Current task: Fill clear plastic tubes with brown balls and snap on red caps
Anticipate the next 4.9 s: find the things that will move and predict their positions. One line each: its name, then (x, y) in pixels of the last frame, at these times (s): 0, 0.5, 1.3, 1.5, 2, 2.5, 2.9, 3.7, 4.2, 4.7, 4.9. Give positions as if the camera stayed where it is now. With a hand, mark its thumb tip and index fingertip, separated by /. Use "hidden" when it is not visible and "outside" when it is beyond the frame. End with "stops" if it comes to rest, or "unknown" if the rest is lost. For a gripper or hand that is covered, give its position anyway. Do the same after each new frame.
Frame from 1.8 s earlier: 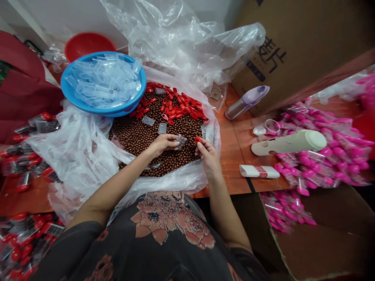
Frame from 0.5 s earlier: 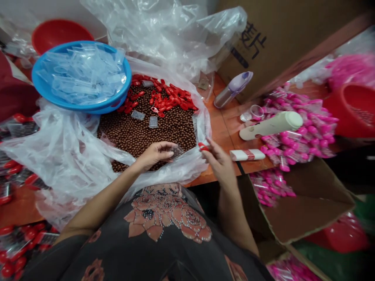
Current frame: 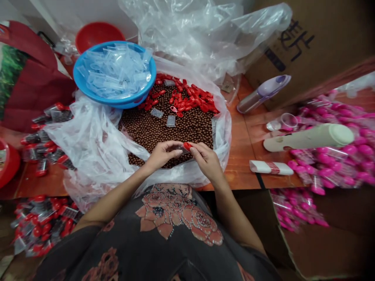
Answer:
clear plastic tube: (182, 149) (174, 149) (175, 150) (174, 155) (168, 157) hidden hidden hidden hidden hidden hidden
red cap: (187, 146) (176, 142) (179, 143) (177, 146) (168, 149) hidden hidden hidden hidden hidden hidden
clear plastic tube: (171, 121) (171, 121) (171, 121) (171, 121) (171, 121) (171, 121) (168, 120) (181, 132) (189, 125) (193, 126) (194, 129)
red cap: hidden hidden hidden hidden hidden hidden (174, 112) (194, 132) (205, 133) (209, 131) (205, 123)
left hand: (183, 152)/(185, 146) (174, 142)/(178, 136) (176, 147)/(171, 132) (173, 139)/(177, 137) (169, 140)/(177, 143) (17, 90)/(37, 85) (162, 125)/(173, 122) (182, 128)/(180, 123) (192, 127)/(189, 123) (194, 130)/(193, 123) (195, 132)/(193, 125)
right hand: (191, 149)/(184, 143) (180, 147)/(173, 140) (171, 158)/(177, 136) (170, 161)/(173, 139) (160, 162)/(164, 145) (183, 131)/(178, 124) (179, 115)/(177, 113) (196, 138)/(196, 131) (207, 138)/(207, 128) (210, 133)/(208, 127) (209, 128)/(207, 121)

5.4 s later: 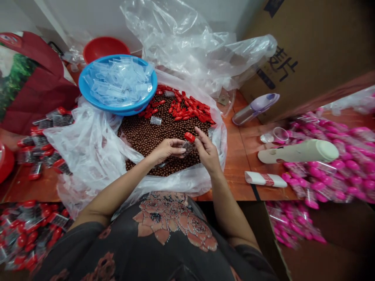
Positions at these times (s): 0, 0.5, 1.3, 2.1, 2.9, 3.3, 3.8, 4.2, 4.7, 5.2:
clear plastic tube: (186, 146) (183, 145) (173, 157) (170, 158) hidden hidden hidden hidden hidden hidden
red cap: (189, 137) (188, 141) (176, 149) (171, 150) hidden hidden hidden hidden hidden hidden
clear plastic tube: (156, 120) (156, 120) (156, 120) (156, 120) (156, 120) (157, 119) (158, 138) (180, 134) (185, 133) (183, 142)
red cap: hidden hidden hidden hidden hidden (180, 123) (194, 136) (194, 135) (198, 131) (187, 134)
left hand: (187, 151)/(188, 144) (182, 149)/(184, 142) (175, 140)/(181, 144) (171, 143)/(175, 150) unknown
right hand: (195, 139)/(195, 126) (192, 147)/(187, 138) (170, 163)/(175, 145) (165, 161)/(169, 145) (180, 127)/(175, 122) (180, 127)/(181, 126) (200, 143)/(194, 134) (193, 140)/(195, 132) (199, 135)/(199, 128) (193, 137)/(193, 124)

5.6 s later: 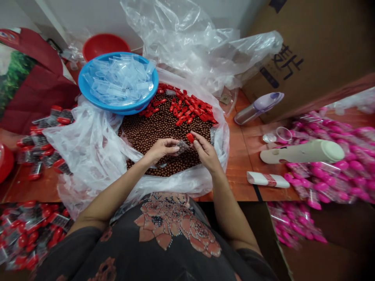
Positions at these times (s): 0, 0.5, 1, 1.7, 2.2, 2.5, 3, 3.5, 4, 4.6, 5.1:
clear plastic tube: (183, 146) (179, 147) (173, 158) (170, 160) (169, 160) (162, 164) hidden hidden hidden hidden hidden
red cap: (190, 137) (183, 143) (178, 150) (172, 151) (170, 151) (164, 155) hidden hidden hidden hidden hidden
clear plastic tube: (170, 92) (170, 92) (170, 92) (170, 92) (170, 92) (170, 92) (170, 92) (170, 92) (171, 92) (162, 129) (177, 137)
red cap: hidden hidden hidden hidden hidden hidden hidden hidden (192, 134) (198, 140) (201, 145)
left hand: (181, 149)/(182, 144) (179, 150)/(180, 144) (175, 142)/(180, 145) (167, 138)/(180, 149) (171, 141)/(175, 154) (166, 147)/(168, 155) unknown
right hand: (194, 142)/(190, 131) (182, 152)/(183, 139) (172, 163)/(179, 144) (164, 164)/(172, 140) (164, 166)/(169, 147) (159, 168)/(164, 154) (171, 147)/(168, 136) (179, 130)/(172, 124) (193, 137)/(192, 129) (198, 142)/(199, 135) (205, 148)/(200, 140)

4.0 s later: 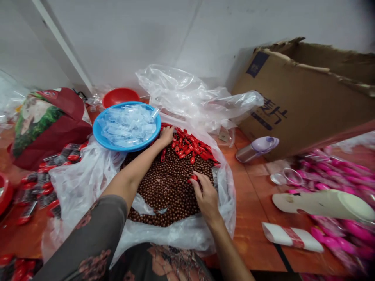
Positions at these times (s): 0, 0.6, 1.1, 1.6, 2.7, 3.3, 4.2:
clear plastic tube: (173, 131) (164, 169) (179, 177) (190, 173) (186, 193) (182, 192) (179, 197)
red cap: (193, 178) (200, 182) (203, 190) (206, 190) (191, 182) (187, 186) (181, 192)
left hand: (171, 134)/(175, 129) (164, 171)/(168, 164) (183, 178)/(182, 172) (193, 178)/(193, 170) (184, 200)/(189, 188) (180, 199)/(183, 186) (180, 202)/(182, 191)
right hand: (194, 181)/(192, 172) (200, 185)/(200, 176) (208, 194)/(202, 184) (207, 196)/(205, 186) (194, 187)/(190, 176) (192, 192)/(187, 180) (180, 205)/(179, 186)

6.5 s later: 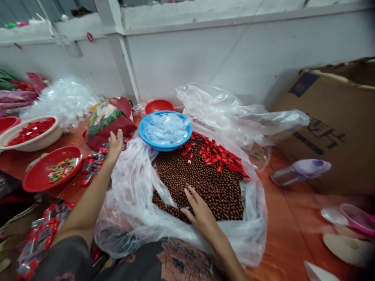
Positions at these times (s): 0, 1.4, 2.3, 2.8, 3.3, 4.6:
handful of clear plastic tubes: hidden (176, 125) (197, 163) stops
clear plastic tube: hidden hidden hidden (208, 185) (206, 186) (220, 185)
red cap: hidden hidden hidden hidden (234, 189) (240, 200)
left hand: (120, 130)/(119, 132) (174, 134)/(178, 120) (191, 172)/(193, 171) (208, 188)/(211, 187) (207, 191)/(211, 184) (222, 187)/(222, 181)
right hand: (185, 208)/(184, 188) (188, 208)/(186, 192) (228, 190)/(224, 186) (217, 165)/(221, 161) (232, 191)/(235, 187) (241, 203)/(239, 193)

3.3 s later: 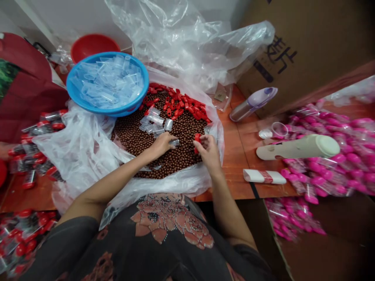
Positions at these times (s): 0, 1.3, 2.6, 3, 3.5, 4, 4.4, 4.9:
clear plastic tube: (174, 143) (184, 138) (181, 148) (183, 151) (184, 156) (172, 163) (175, 164) (162, 165)
red cap: (197, 138) (202, 146) (196, 141) (187, 145) (187, 149) (176, 154) (177, 155) (163, 157)
left hand: (175, 147)/(178, 140) (186, 140)/(186, 134) (178, 151)/(182, 143) (181, 154)/(183, 145) (184, 158)/(184, 151) (173, 142)/(183, 147) (177, 146)/(183, 149) (164, 148)/(172, 148)
right hand: (195, 141)/(198, 136) (203, 149)/(202, 140) (196, 146)/(193, 135) (189, 151)/(185, 139) (178, 163)/(182, 145) (186, 155)/(187, 145) (167, 170)/(175, 148) (158, 174)/(162, 154)

